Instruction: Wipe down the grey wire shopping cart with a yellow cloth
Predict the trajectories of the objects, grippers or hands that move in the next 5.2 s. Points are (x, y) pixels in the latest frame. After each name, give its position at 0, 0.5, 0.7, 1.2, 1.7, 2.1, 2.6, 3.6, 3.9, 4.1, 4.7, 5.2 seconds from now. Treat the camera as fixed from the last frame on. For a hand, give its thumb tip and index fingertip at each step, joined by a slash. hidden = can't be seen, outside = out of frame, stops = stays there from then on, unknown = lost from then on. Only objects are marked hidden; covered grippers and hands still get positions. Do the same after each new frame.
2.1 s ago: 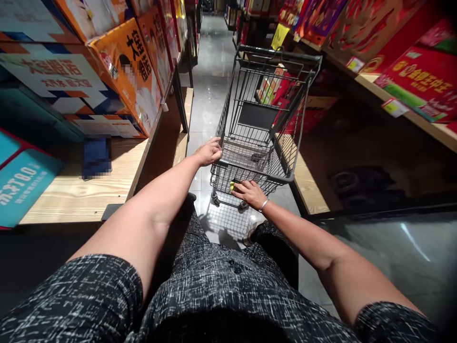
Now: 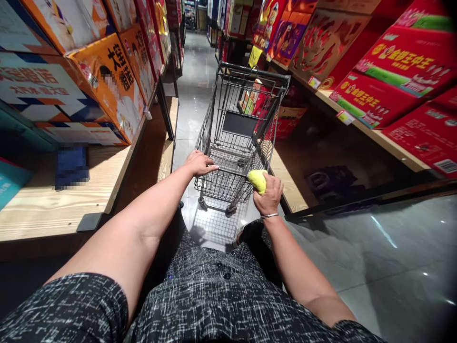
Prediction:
grey wire shopping cart: (239, 138) (236, 137) (234, 136) (231, 136) (227, 134) (225, 136) (224, 137) (222, 130) stops
yellow cloth: (257, 180) (231, 178) (251, 186) (230, 182) (214, 203) (223, 183) (240, 155) (208, 173) (201, 191) (202, 202) (212, 169) (211, 172)
left hand: (218, 168)/(212, 168) (212, 167)/(207, 168) (206, 166)/(202, 166) (227, 173)/(221, 178) (212, 169)/(207, 174) (211, 169)/(210, 169) (215, 173)/(215, 173) (201, 166)/(189, 172) (198, 164)/(186, 171) (198, 164)/(186, 170) (199, 161)/(202, 156) (203, 171)/(202, 167)
right hand: (258, 187)/(265, 170) (238, 182)/(232, 174) (260, 188)/(252, 181) (229, 189)/(224, 180) (213, 211)/(209, 211) (225, 188)/(218, 181) (242, 160)/(238, 149) (209, 181)/(209, 170) (208, 198)/(200, 189) (208, 204)/(201, 198) (217, 177)/(214, 165) (215, 177)/(212, 168)

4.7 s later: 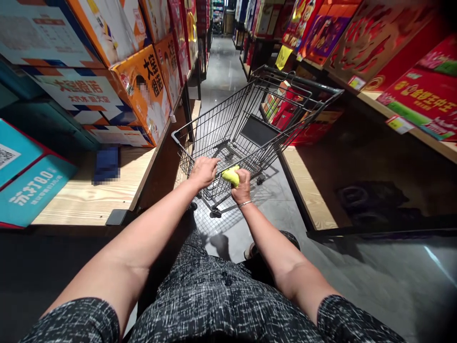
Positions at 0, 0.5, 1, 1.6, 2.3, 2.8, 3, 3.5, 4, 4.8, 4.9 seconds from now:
grey wire shopping cart: (246, 136) (246, 135) (248, 136) (271, 141) (287, 154) (283, 154) (287, 154) (291, 157) (292, 155) (294, 152) (292, 151)
yellow cloth: (231, 175) (229, 177) (235, 158) (246, 162) (235, 168) (222, 192) (223, 195) (234, 183) (239, 186) (238, 193) (242, 187)
left hand: (218, 167)/(221, 162) (221, 177)/(221, 172) (223, 175)/(222, 173) (222, 167)/(220, 170) (222, 168)/(223, 169) (221, 167)/(224, 167) (221, 167)/(224, 166) (221, 167)/(227, 163) (219, 166)/(226, 163) (237, 170)/(244, 164) (234, 170)/(242, 163)
right hand: (235, 183)/(233, 171) (232, 183)/(230, 173) (242, 164)/(235, 156) (257, 167)/(245, 153) (235, 177)/(229, 167) (224, 200)/(217, 197) (225, 200)/(218, 197) (237, 190)/(230, 186) (244, 190)/(235, 183) (244, 200)/(235, 192) (248, 195)/(240, 185)

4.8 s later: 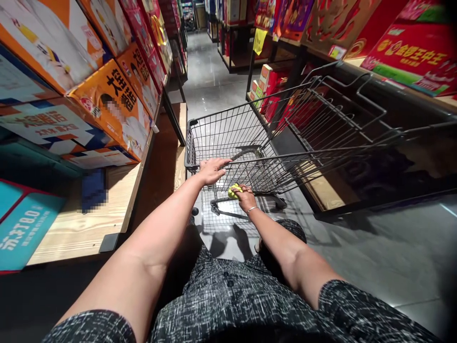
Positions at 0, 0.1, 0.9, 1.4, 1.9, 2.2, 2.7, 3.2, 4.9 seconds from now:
grey wire shopping cart: (278, 141) (276, 140) (269, 144) (265, 145) (252, 149) (253, 152) (255, 146) (254, 147) (260, 145)
yellow cloth: (234, 191) (237, 184) (248, 156) (322, 152) (257, 159) (236, 172) (222, 194) (252, 170) (247, 192)
left hand: (225, 170)/(232, 163) (222, 170)/(231, 162) (221, 169)/(226, 160) (216, 161)/(219, 161) (198, 162)/(199, 165) (212, 159)/(214, 160) (218, 162)/(217, 165) (220, 161)/(219, 164) (217, 159)/(216, 163)
right hand: (241, 197)/(231, 191) (245, 192)/(235, 183) (255, 163)/(247, 156) (317, 164)/(323, 147) (263, 173)/(258, 154) (242, 179)/(234, 167) (229, 199)/(226, 190) (256, 178)/(251, 169) (255, 199)/(251, 189)

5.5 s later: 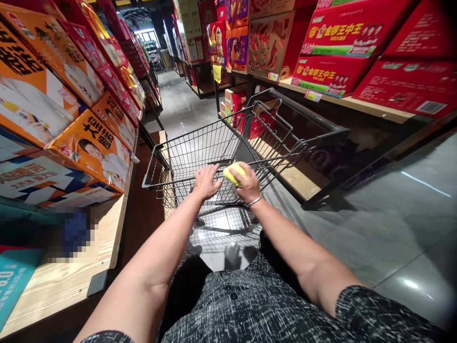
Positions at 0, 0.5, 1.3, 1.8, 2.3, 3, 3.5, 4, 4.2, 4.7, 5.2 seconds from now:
grey wire shopping cart: (230, 155) (219, 161) (220, 161) (217, 162) (214, 165) (213, 167) (210, 168) (208, 168) (208, 168) (212, 165) (218, 162)
yellow cloth: (233, 173) (273, 163) (224, 198) (240, 198) (268, 174) (307, 151) (270, 167) (295, 145) (321, 141) (323, 144) (293, 166)
left hand: (219, 180)/(218, 165) (214, 182)/(214, 172) (217, 177)/(216, 173) (214, 172)/(216, 173) (214, 174)/(216, 173) (216, 178)/(216, 173) (217, 179)/(216, 172) (218, 179)/(217, 172) (220, 178)/(218, 173) (222, 167)/(222, 171) (218, 165)/(219, 158)
right hand: (239, 180)/(230, 167) (284, 167)/(275, 154) (229, 208)/(222, 205) (246, 204)/(238, 199) (268, 183)/(264, 173) (302, 162)/(301, 147) (271, 177)/(260, 168) (314, 154)/(295, 140) (332, 148)/(316, 138) (332, 153)/(318, 144) (293, 176)/(284, 162)

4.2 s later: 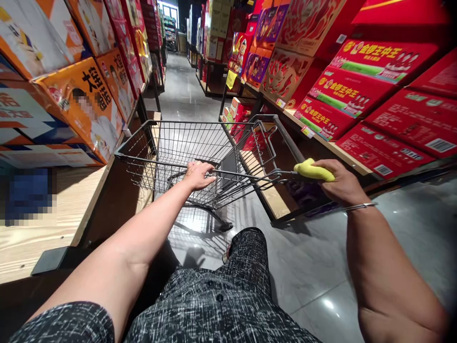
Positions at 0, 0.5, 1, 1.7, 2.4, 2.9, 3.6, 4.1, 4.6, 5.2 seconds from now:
grey wire shopping cart: (207, 165) (212, 162) (221, 162) (225, 160) (223, 157) (231, 161) (230, 164) (232, 165) (239, 164) (239, 164)
yellow cloth: (313, 171) (314, 174) (291, 185) (248, 161) (221, 145) (293, 150) (209, 154) (206, 165) (209, 171) (314, 168)
left hand: (216, 177)/(215, 172) (222, 168)/(219, 172) (218, 165)/(220, 158) (234, 177)/(224, 149) (207, 168)/(211, 141) (207, 167)/(215, 147) (208, 167)/(210, 139) (201, 159)/(209, 146) (200, 162)/(208, 147) (200, 167)/(213, 148)
right hand: (319, 179)/(310, 167) (319, 183)/(310, 172) (288, 194)/(284, 179) unknown

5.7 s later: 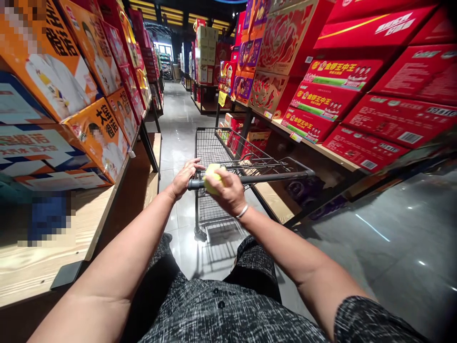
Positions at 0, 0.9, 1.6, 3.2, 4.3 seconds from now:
grey wire shopping cart: (232, 171) (214, 171) (205, 170) (215, 165) (211, 170)
yellow cloth: (214, 178) (269, 179) (238, 183) (236, 196) (223, 170)
right hand: (209, 188)/(204, 178) (267, 190)/(264, 174) (238, 193)/(231, 176) (237, 188)/(240, 183) (221, 171)/(220, 164)

